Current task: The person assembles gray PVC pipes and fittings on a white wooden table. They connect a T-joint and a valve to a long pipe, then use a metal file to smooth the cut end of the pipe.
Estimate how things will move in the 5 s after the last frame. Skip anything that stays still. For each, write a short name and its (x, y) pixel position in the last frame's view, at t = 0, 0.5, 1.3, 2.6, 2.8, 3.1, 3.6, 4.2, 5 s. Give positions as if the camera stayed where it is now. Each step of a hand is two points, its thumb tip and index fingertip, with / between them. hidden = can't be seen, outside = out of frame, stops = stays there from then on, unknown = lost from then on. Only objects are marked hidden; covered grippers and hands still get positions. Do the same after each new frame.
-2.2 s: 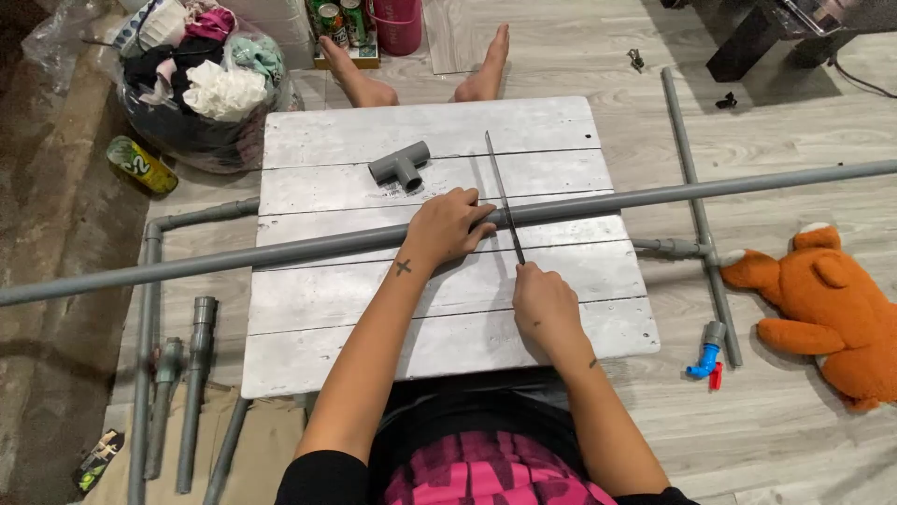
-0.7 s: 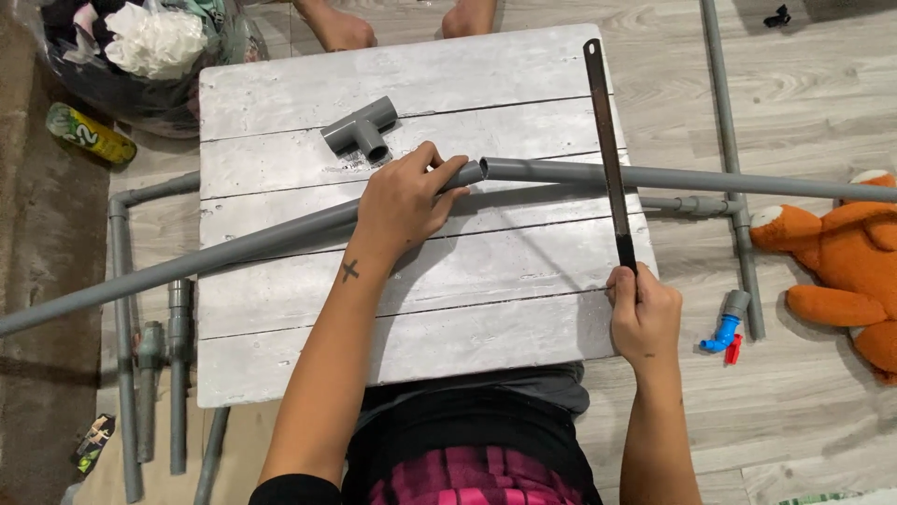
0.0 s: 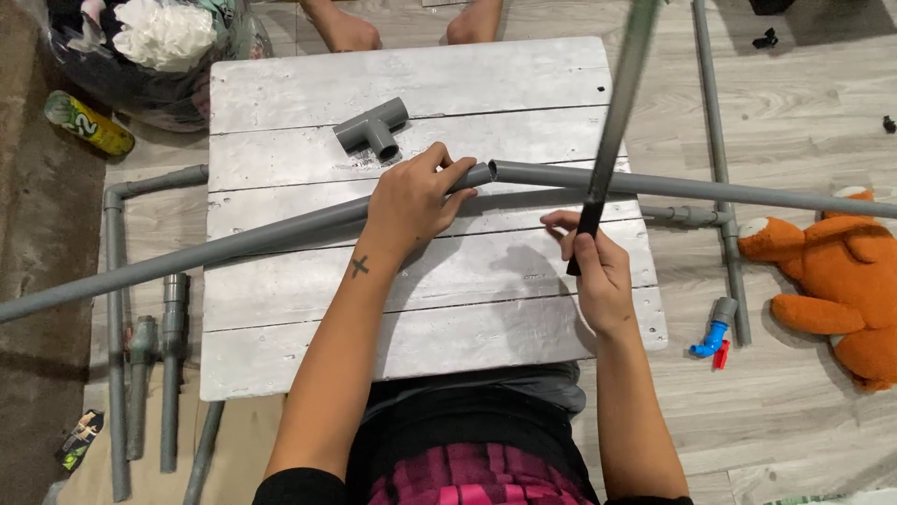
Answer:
hacksaw blade with black handle: (610, 140) (663, 124) (659, 166) (537, 269) stops
long gray PVC pipe: (252, 243) (246, 244) (235, 247) (185, 258) (182, 244) (188, 231) (186, 238) stops
shorter gray PVC pipe: (701, 189) (701, 189) (701, 189) (675, 203) (675, 203) (674, 197) (639, 150) (659, 149) (699, 137)
left hand: (469, 188)/(470, 164) (471, 191)/(470, 164) (470, 198)/(469, 170) (416, 175)/(430, 167) (424, 178)/(431, 171) (424, 190)/(419, 193) (436, 218)/(415, 228) (476, 221)/(453, 206) (450, 200)/(452, 174)
right hand: (585, 232)/(567, 265) (590, 232)/(566, 267) (647, 275)/(622, 262) (497, 201)/(489, 157) (515, 203)/(504, 187) (511, 191)/(515, 192) (492, 164)/(522, 192) (516, 155)/(544, 190) (580, 134)/(596, 182)

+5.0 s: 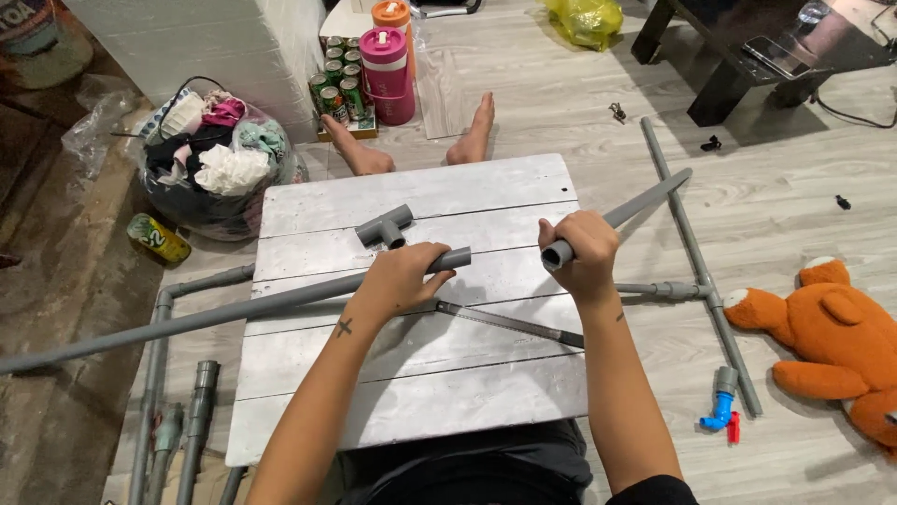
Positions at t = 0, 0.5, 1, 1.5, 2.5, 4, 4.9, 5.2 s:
long gray PVC pipe: (241, 310) (246, 313) (253, 307) (288, 268) (297, 257) (294, 266) (296, 274) (299, 274)
shorter gray PVC pipe: (621, 213) (610, 213) (614, 213) (626, 215) (641, 221) (591, 220) (770, 307) (714, 282)
left hand: (448, 274)/(448, 254) (438, 272)/(450, 245) (432, 289)/(443, 265) (473, 307)/(483, 307) (492, 334)/(499, 331) (390, 313)/(375, 287) (343, 364)/(342, 325) (345, 363)/(341, 323)
right hand: (537, 217)/(557, 251) (512, 255)/(523, 254) (499, 253)/(526, 261) (527, 221)/(537, 239) (535, 217)/(547, 248) (540, 268)/(544, 299) (679, 386)/(684, 393) (684, 403)/(691, 403)

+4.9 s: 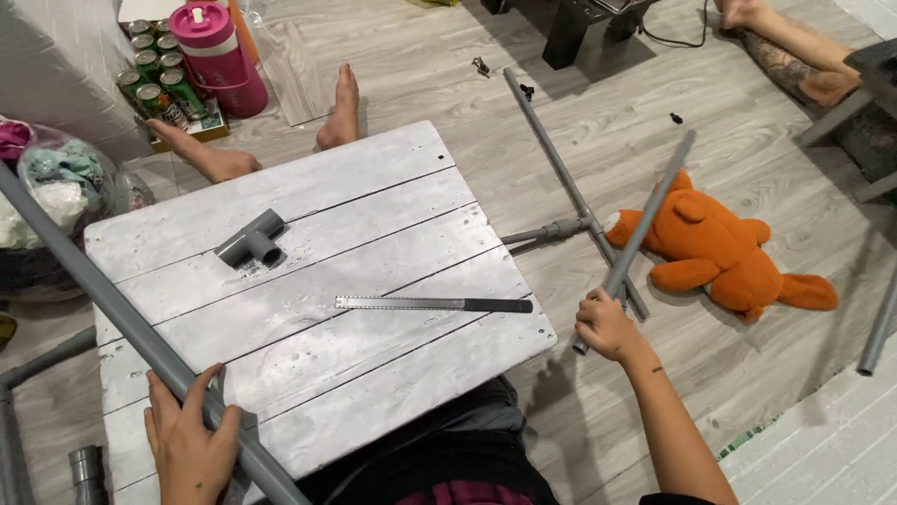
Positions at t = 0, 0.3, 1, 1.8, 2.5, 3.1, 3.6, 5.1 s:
hacksaw blade with black handle: (435, 303) (435, 303) (435, 303) (435, 303) (435, 303) (435, 303) (427, 320) (389, 374)
long gray PVC pipe: (140, 334) (143, 333) (139, 343) (116, 359) (349, 330) (280, 388) (256, 355) (245, 354)
shorter gray PVC pipe: (635, 241) (592, 226) (593, 214) (603, 230) stops
left hand: (232, 416)/(220, 372) (232, 415)/(216, 372) (238, 420)/(209, 365) (237, 504)/(170, 464) outside (202, 482)/(165, 484) (186, 465)/(150, 472) (194, 459)/(158, 465)
right hand: (579, 329)/(585, 333) (589, 340)/(595, 337) (644, 334)/(654, 323) (547, 311)/(543, 296) (549, 294)/(577, 258) (496, 330)/(487, 294) (477, 343)/(466, 315) (428, 308)/(443, 257)

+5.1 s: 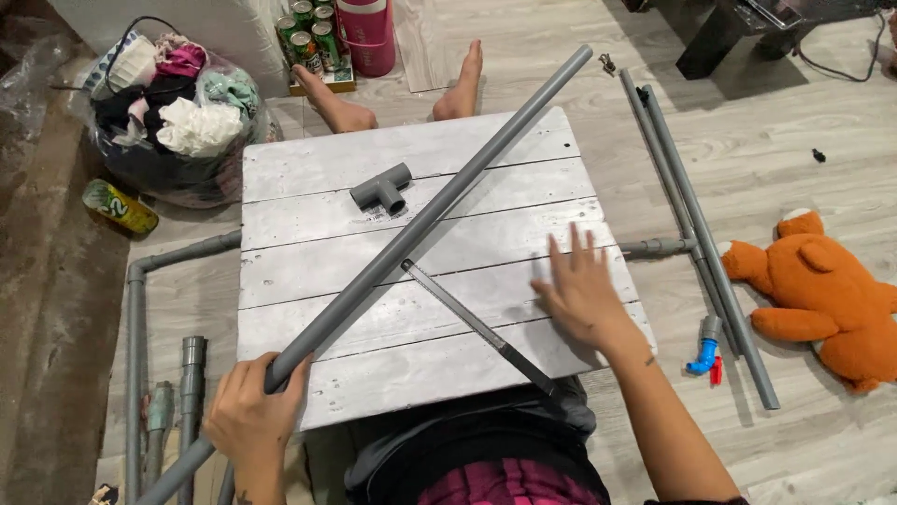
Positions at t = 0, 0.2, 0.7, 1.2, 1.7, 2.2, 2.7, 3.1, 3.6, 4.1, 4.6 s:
long gray PVC pipe: (371, 278) (372, 271) (379, 273) (388, 266) (384, 266) (396, 237) (367, 268) stops
left hand: (300, 362)/(272, 359) (296, 363)/(270, 361) (303, 360)/(277, 357) (287, 358)/(275, 357) (285, 358)/(276, 360) (287, 350)/(290, 352) (297, 308)/(298, 293) (340, 303)/(342, 288) (517, 313)/(511, 315) (618, 366)/(633, 365) (658, 419)/(685, 344)
right hand: (532, 277)/(551, 232) (449, 296)/(444, 247) (618, 237)/(634, 231) (654, 318)/(659, 315) (695, 305)/(689, 297) (772, 300)/(749, 276) (786, 313)/(755, 323) (740, 305)/(755, 300) (792, 328)/(764, 355) (730, 299)/(715, 317) (685, 301)/(614, 263)

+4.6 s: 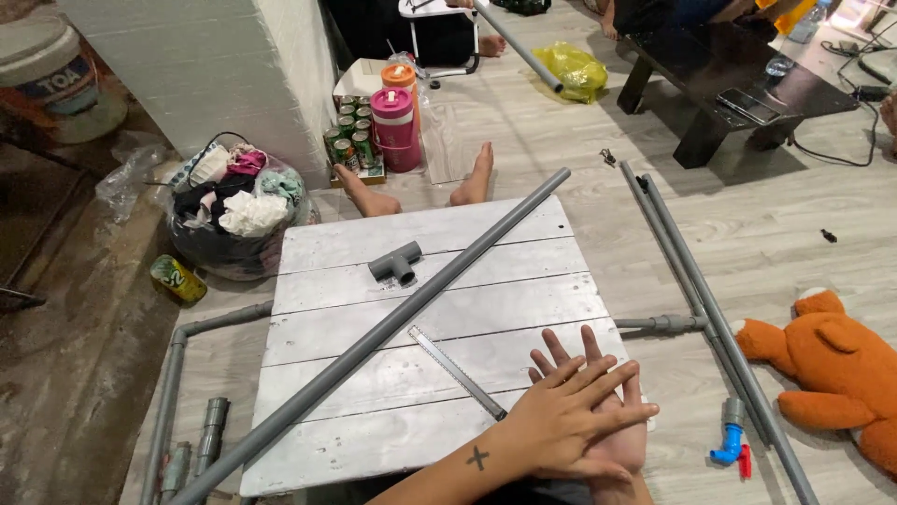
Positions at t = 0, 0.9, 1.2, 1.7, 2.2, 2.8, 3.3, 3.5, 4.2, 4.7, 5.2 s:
long gray PVC pipe: (367, 344) (367, 344) (367, 344) (367, 344) (358, 333) (409, 319) (452, 314) (457, 305) (458, 291) (537, 266) (555, 282)
gray PVC T-joint: (397, 262) (397, 262) (397, 262) (397, 262) (397, 262) (397, 262) (397, 262) (397, 262) (369, 252) (279, 278) (280, 322)
left hand: (627, 484)/(653, 408) (616, 456)/(646, 389) (548, 360)/(549, 297) (419, 371)/(421, 332) (245, 429)/(229, 415) (323, 384)/(312, 356) (408, 378)/(388, 336) (417, 373)/(395, 328) (372, 280)/(354, 247) (289, 298)/(259, 285) (295, 349)/(264, 324)
right hand: (659, 368)/(589, 330) (642, 483)/(690, 427) (673, 388)/(614, 333) (620, 412)/(601, 353) (463, 437)/(448, 389) (454, 423)/(444, 383) (497, 420)/(480, 394) (496, 417)/(479, 389) (420, 337)/(396, 326) (501, 299)/(493, 298) (531, 308)/(532, 300)

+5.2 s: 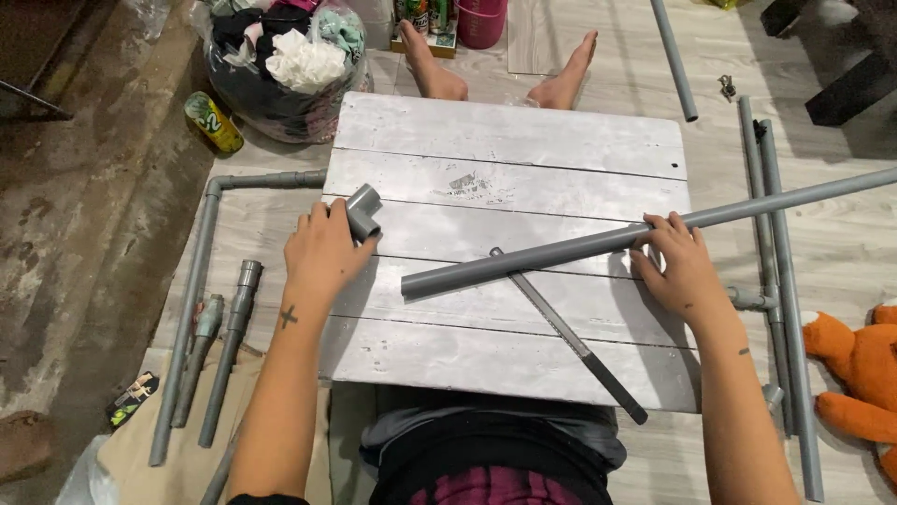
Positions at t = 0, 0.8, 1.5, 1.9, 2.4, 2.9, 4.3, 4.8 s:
long gray PVC pipe: (652, 230) (646, 229) (650, 230) (646, 230) (644, 232) (646, 232) (682, 246) (684, 254)
gray PVC T-joint: (359, 210) (372, 288) (375, 298) (380, 302) (384, 305) (390, 303) (388, 251) (416, 262)
left hand: (371, 244)/(339, 208) (369, 320)/(372, 266) (363, 333)/(379, 279) (371, 333)/(386, 280) (396, 336)/(392, 281) (413, 334)/(397, 281) (391, 267)/(384, 237) (435, 243)/(448, 238)
right hand: (632, 256)/(635, 247) (581, 258)/(568, 235) (581, 257)/(573, 233) (583, 257)/(573, 235) (581, 258)/(574, 234) (568, 261)/(567, 238) (576, 257)/(580, 231) (599, 232)/(618, 250)

